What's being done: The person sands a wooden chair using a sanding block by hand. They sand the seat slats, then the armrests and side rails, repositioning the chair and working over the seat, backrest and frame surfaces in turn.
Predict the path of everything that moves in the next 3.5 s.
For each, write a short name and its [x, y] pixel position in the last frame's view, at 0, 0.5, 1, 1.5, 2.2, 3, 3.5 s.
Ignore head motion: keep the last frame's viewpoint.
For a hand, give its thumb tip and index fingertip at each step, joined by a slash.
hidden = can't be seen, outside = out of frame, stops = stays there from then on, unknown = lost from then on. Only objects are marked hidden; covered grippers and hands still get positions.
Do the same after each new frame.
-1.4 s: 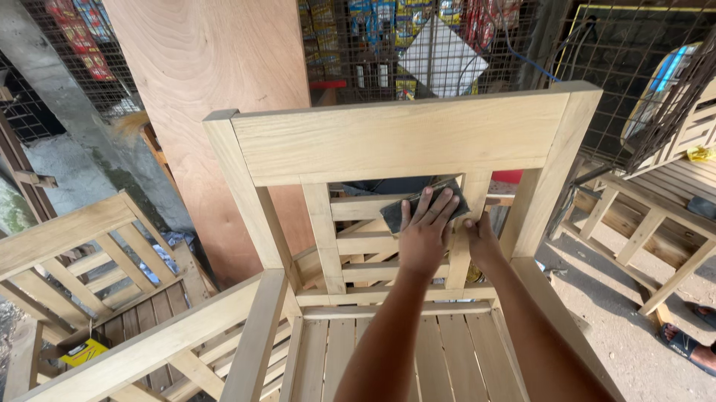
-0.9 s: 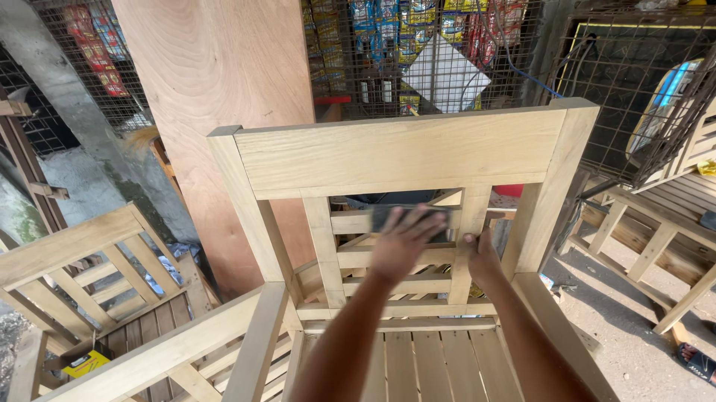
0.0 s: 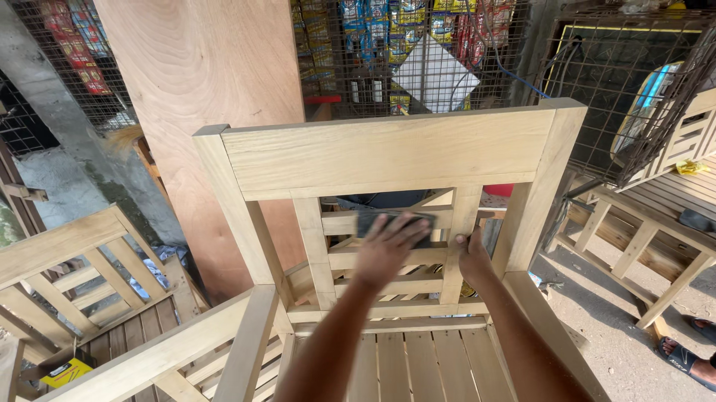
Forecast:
dark sanding block: [396, 227] [399, 227] [346, 262] [347, 266] [413, 257] [360, 265] [372, 293]
left hand: [407, 244]/[430, 227] [413, 251]/[428, 232] [374, 280]/[389, 260] [374, 279]/[391, 266] [417, 274]/[430, 257] [389, 280]/[400, 262] [386, 304]/[401, 285]

